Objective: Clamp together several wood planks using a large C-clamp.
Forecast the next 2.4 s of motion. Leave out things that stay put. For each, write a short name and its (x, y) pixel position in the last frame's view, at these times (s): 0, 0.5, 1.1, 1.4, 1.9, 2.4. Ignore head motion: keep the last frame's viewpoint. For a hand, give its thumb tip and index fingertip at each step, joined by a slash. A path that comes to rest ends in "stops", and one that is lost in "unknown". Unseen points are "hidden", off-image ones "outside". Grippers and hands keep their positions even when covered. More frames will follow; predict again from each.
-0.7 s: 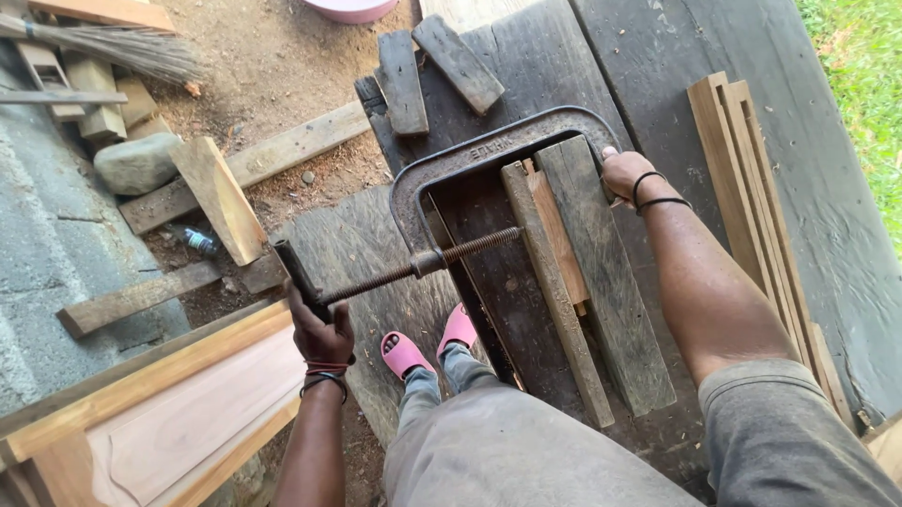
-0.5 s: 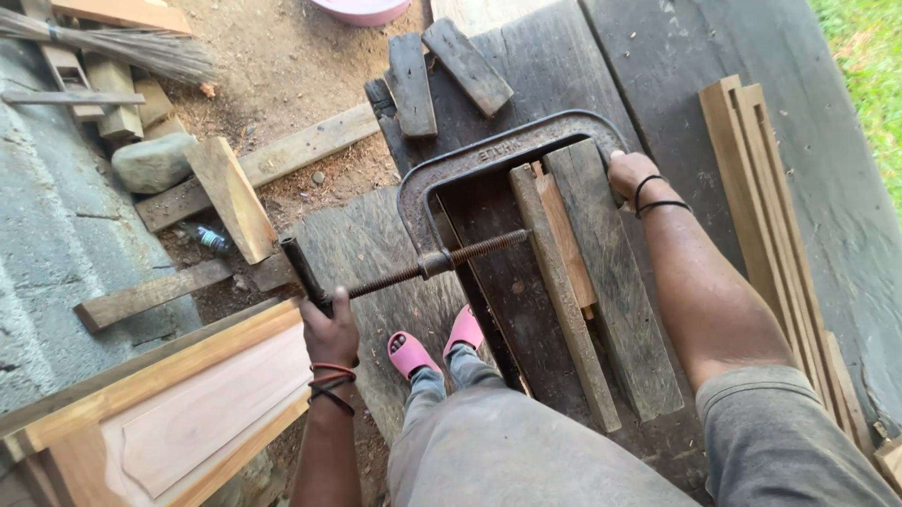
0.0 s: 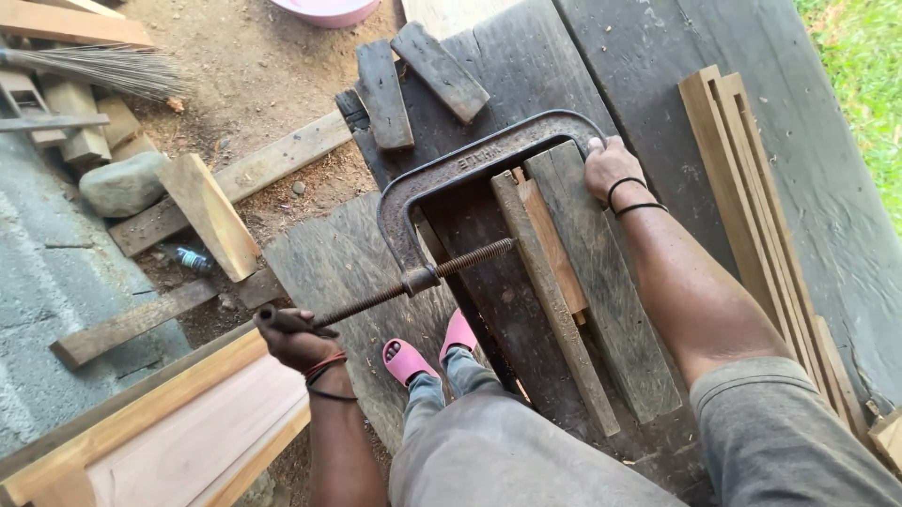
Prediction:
left hand: (260, 320)/(288, 315) (263, 287)/(282, 307) (338, 303)/(305, 299) (340, 322)/(262, 291) (325, 284)/(281, 296) (285, 306)/(299, 313)
right hand: (596, 138)/(606, 141) (599, 128)/(611, 146) (597, 128)/(608, 150) (602, 126)/(608, 149) (602, 129)/(608, 153) (605, 131)/(605, 163)

